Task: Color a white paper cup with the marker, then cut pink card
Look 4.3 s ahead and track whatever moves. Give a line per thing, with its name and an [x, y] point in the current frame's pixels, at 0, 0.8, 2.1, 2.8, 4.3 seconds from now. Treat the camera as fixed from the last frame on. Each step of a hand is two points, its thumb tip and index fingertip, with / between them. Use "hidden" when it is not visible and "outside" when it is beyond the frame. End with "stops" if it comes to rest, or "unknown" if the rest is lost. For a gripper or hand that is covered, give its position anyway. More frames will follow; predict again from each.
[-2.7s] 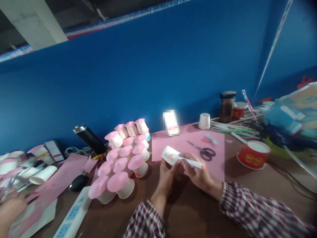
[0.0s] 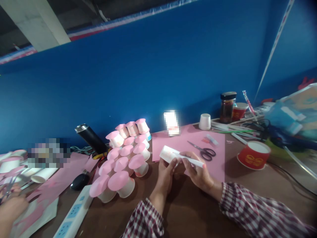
left hand: [176, 159]/[171, 150] [177, 160]/[175, 153] [180, 161]/[178, 155] stops

